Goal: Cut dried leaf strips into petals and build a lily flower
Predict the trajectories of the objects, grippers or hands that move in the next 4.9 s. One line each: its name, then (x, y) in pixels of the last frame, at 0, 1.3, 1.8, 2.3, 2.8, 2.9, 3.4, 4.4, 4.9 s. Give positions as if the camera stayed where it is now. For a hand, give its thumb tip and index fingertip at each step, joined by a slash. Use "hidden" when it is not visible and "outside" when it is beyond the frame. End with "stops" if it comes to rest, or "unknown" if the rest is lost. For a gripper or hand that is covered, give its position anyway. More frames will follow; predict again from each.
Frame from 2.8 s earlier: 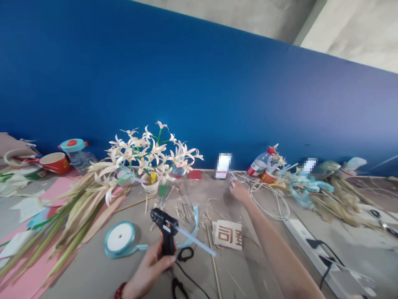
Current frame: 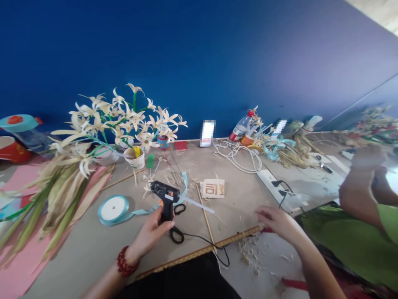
printed paper card: (213, 189) (213, 189) (213, 189) (213, 189) (213, 189) (213, 189) (213, 189) (217, 168) (224, 177)
short dried leaf scrap: hidden (231, 200) (231, 200) (247, 183) (267, 162) (241, 178) hidden hidden hidden
right hand: (256, 215)/(258, 220) (241, 203)/(235, 200) (236, 204)/(235, 205) (247, 194)/(246, 195) (264, 174)/(265, 169) (245, 187)/(241, 187) (226, 204)/(223, 199) (227, 172)/(223, 172) unknown

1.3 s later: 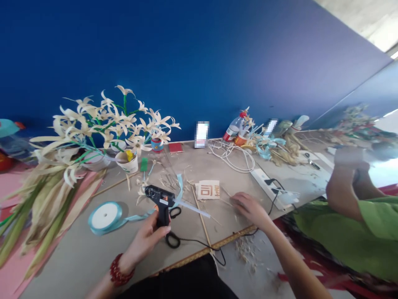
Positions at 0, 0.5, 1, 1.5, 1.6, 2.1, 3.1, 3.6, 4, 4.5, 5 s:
black hot glue gun: (162, 200) (159, 200) (159, 199) (158, 199) (159, 200) (160, 199) (159, 198) (156, 198) (155, 195) (154, 197) (153, 198)
printed paper card: (208, 190) (208, 190) (208, 190) (208, 190) (208, 190) (208, 190) (211, 169) (218, 178) (225, 186) (235, 205) (247, 231)
short dried leaf scrap: (226, 203) (226, 203) (241, 185) (259, 163) (234, 179) hidden hidden hidden hidden hidden hidden
left hand: (170, 225)/(170, 218) (168, 225)/(168, 219) (168, 225)/(169, 219) (167, 225)/(168, 219) (167, 225)/(168, 218) (167, 225)/(168, 220) (167, 223)/(168, 217) (166, 219)/(166, 216) stops
right hand: (236, 203)/(230, 200) (231, 205)/(229, 206) (241, 194)/(240, 195) (256, 174)/(257, 169) (238, 187)/(235, 187) (220, 204)/(218, 200) (221, 173)/(217, 172) unknown

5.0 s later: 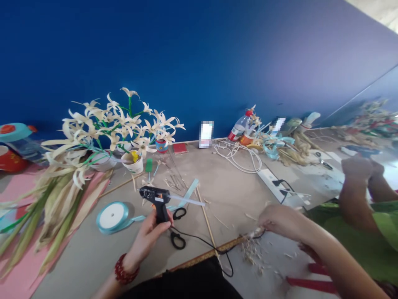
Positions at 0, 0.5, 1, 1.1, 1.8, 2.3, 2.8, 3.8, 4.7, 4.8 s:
black hot glue gun: (158, 199) (156, 198) (156, 199) (157, 198) (161, 200) (169, 196) (167, 193) (220, 185) (214, 187) (212, 186)
printed paper card: (255, 233) (261, 228) (266, 224) (248, 195) (207, 178) stops
thin dried leaf strip: hidden hidden hidden hidden hidden hidden hidden (160, 191) (161, 201) (161, 202)
left hand: (170, 220)/(171, 217) (169, 219)/(171, 216) (168, 219)/(170, 217) (168, 220)/(171, 216) (173, 223)/(175, 219) (185, 222)/(187, 208) (182, 216)/(182, 201) (163, 212)/(165, 200) (155, 215)/(162, 211) (153, 216)/(160, 211)

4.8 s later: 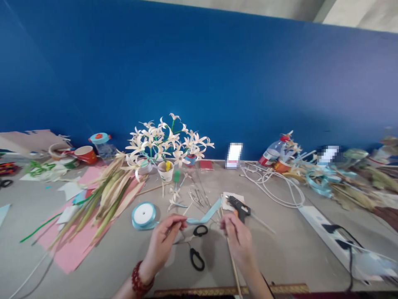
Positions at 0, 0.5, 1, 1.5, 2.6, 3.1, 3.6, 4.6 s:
thin dried leaf strip: (187, 211) (174, 211) (188, 209) (186, 216) (195, 212) (190, 213) (181, 206) hidden
left hand: (179, 222)/(184, 220) (172, 217)/(171, 212) (181, 218)/(181, 224) (181, 224)/(181, 227) (172, 228)/(177, 228) (182, 223)/(185, 219) (179, 219)/(185, 217) (182, 224)/(182, 229)
right hand: (225, 219)/(221, 225) (175, 210)/(176, 215) (184, 214)/(185, 224) (186, 213)/(185, 225) (191, 217)/(193, 226) (186, 220)/(187, 229) (186, 218)/(186, 228) (184, 222)/(178, 246)

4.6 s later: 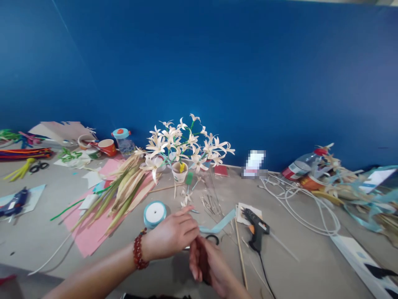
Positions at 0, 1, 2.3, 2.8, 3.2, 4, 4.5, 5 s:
thin dried leaf strip: hidden hidden (208, 223) (210, 222) (212, 221) (210, 223) (210, 219) (198, 219)
left hand: (196, 233)/(195, 238) (195, 229)/(202, 230) (197, 236)/(200, 230) (202, 236)/(200, 244) (202, 234)/(198, 244) (200, 237)/(196, 240) (199, 229)/(196, 237) (200, 231)/(195, 236)
right hand: (197, 230)/(190, 255) (203, 229)/(199, 238) (199, 232)/(204, 239) (202, 231)/(205, 241) (203, 230)/(205, 239) (201, 232)/(202, 240) (203, 226)/(204, 238) (198, 232)/(202, 241)

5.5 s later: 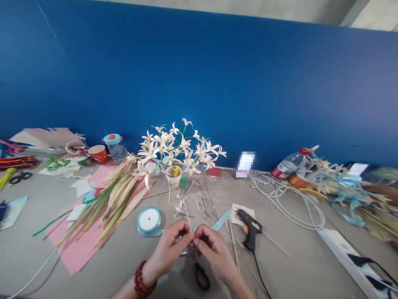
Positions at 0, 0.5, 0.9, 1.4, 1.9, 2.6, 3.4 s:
black-handled scissors: (201, 271) (201, 271) (201, 271) (201, 271) (197, 261) (189, 255) (198, 263)
thin dried leaf strip: (189, 223) (186, 224) (179, 223) (180, 226) hidden hidden hidden
left hand: (194, 233)/(190, 242) (193, 232)/(190, 240) (183, 223)/(183, 231) (181, 224)/(179, 228) (170, 231)/(172, 235) (168, 256)/(170, 257) (146, 229)/(142, 206)
right hand: (193, 238)/(197, 246) (194, 239)/(197, 247) (200, 231)/(197, 237) (202, 247)/(204, 252) (206, 269)/(200, 252) (181, 262)/(180, 245) (200, 235)/(197, 238)

